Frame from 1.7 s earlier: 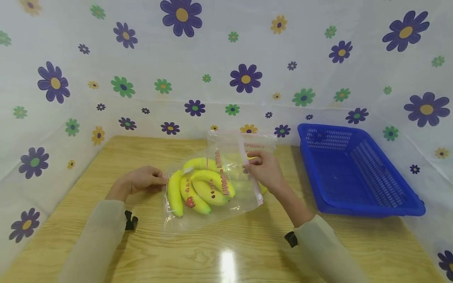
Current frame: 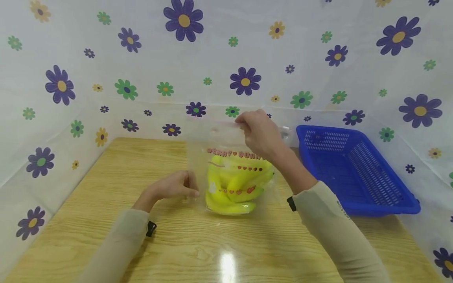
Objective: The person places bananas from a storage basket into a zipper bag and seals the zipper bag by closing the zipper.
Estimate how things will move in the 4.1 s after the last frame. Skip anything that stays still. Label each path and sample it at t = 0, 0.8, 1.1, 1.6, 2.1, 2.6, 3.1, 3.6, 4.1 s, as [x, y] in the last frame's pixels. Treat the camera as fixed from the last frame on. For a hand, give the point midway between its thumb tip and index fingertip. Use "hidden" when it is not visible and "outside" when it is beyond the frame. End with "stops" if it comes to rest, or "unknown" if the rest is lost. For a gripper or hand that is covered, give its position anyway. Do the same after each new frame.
clear zipper bag of bananas: [234, 173] [231, 178] [232, 178] [234, 178] [232, 179] stops
left hand: [193, 187] [200, 150] [200, 150] [191, 144] [190, 135] [248, 154] [251, 158] [245, 156] [241, 155]
right hand: [230, 126] [265, 130] [274, 149] [275, 145] [268, 147] [260, 153] [253, 158] [256, 154] [259, 152]

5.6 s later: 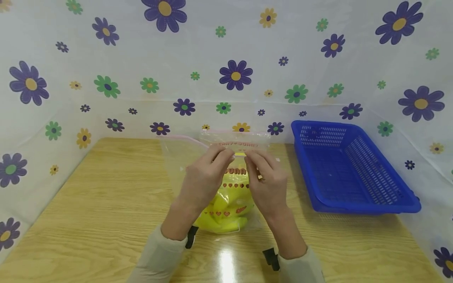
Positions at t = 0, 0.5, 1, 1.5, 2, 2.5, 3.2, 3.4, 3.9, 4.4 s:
clear zipper bag of bananas: [222, 189] [224, 189] [226, 188] [230, 187] [232, 187] [235, 186] [233, 188] [232, 186] [229, 183] [212, 162]
left hand: [225, 155] [224, 157] [221, 155] [211, 150] [201, 147] [182, 141] [199, 167] [196, 164] [185, 184] [164, 153]
right hand: [240, 154] [238, 156] [239, 155] [249, 153] [252, 151] [257, 150] [275, 146] [265, 172] [259, 176] [246, 158]

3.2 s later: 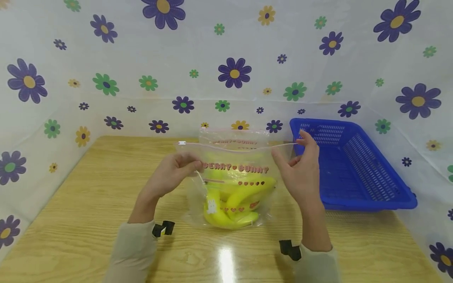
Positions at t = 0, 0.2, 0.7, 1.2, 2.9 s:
clear zipper bag of bananas: [232, 186] [231, 183] [228, 181] [211, 160] [150, 163]
left hand: [198, 164] [195, 161] [184, 182] [163, 151] [116, 146]
right hand: [274, 144] [264, 169] [257, 174] [245, 156] [171, 156]

